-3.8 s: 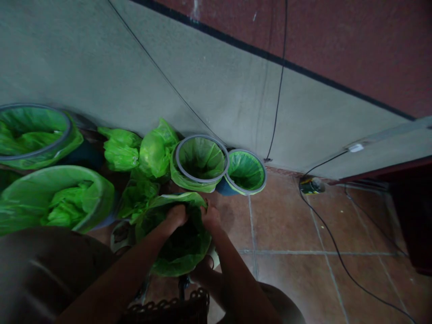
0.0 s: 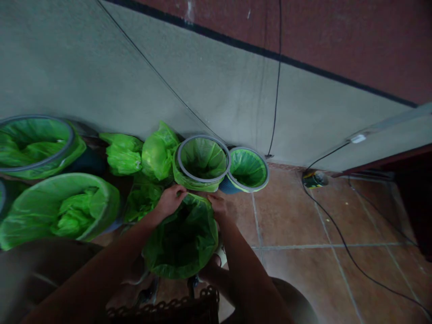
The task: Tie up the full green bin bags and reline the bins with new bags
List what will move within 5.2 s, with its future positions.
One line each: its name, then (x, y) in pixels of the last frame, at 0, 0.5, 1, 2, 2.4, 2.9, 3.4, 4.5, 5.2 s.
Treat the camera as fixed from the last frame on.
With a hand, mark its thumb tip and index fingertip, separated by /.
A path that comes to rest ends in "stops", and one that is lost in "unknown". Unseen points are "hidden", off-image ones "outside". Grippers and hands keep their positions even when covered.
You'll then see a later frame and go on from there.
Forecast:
green plastic bin bag: (182, 237) (182, 239) (180, 240) (181, 238) (173, 237) (172, 237) (183, 229) (176, 242) (175, 247)
dark blue round bin: (182, 239) (182, 241) (180, 241) (181, 240) (174, 239) (172, 240) (183, 232) (176, 244) (175, 249)
left hand: (186, 193)/(186, 195) (183, 204)/(186, 207) unknown

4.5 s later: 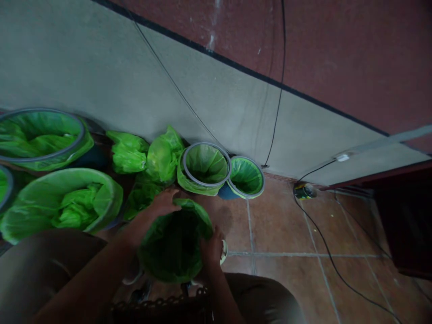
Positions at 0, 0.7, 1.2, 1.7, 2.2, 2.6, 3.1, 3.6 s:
green plastic bin bag: (176, 241) (175, 246) (180, 232) (181, 235) (179, 234) (180, 233) (178, 239) (177, 240)
dark blue round bin: (176, 243) (175, 248) (180, 235) (181, 237) (179, 237) (180, 235) (178, 242) (177, 242)
left hand: (180, 208)/(179, 192) (177, 208)/(180, 203) (176, 207)/(176, 190) (192, 201)/(195, 196) (186, 203)/(189, 191) (166, 199)/(166, 200) (182, 194)/(184, 191) (181, 205)/(182, 204)
right hand: (205, 237)/(215, 226) (199, 212)/(196, 208) (211, 224)/(211, 223) (208, 203)/(205, 199) (205, 212)/(208, 205) (203, 204)/(201, 201) (210, 204)/(207, 201) (197, 208)/(197, 208)

